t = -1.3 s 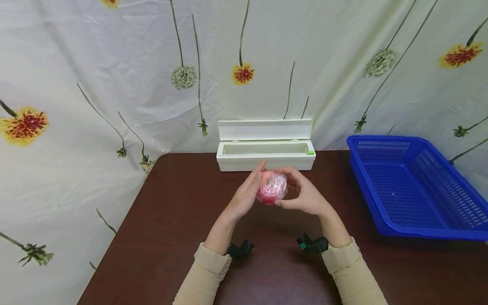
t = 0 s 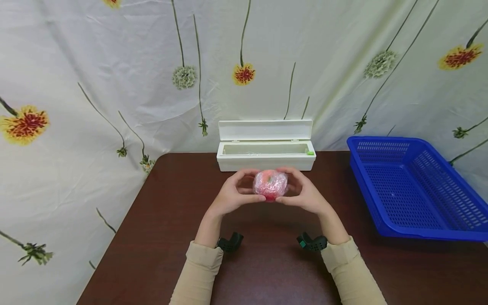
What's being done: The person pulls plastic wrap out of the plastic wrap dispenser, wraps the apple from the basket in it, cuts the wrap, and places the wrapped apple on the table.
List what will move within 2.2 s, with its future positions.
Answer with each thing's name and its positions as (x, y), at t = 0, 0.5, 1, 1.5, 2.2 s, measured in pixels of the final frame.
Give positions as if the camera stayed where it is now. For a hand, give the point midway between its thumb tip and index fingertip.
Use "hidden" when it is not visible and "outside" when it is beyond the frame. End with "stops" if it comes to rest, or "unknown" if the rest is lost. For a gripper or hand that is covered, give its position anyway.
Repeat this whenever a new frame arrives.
red apple in plastic wrap: (271, 185) (269, 188) (269, 191) (270, 195) (270, 199)
left hand: (252, 185) (252, 188) (252, 191) (253, 194) (254, 198)
right hand: (267, 185) (266, 187) (265, 190) (266, 193) (267, 197)

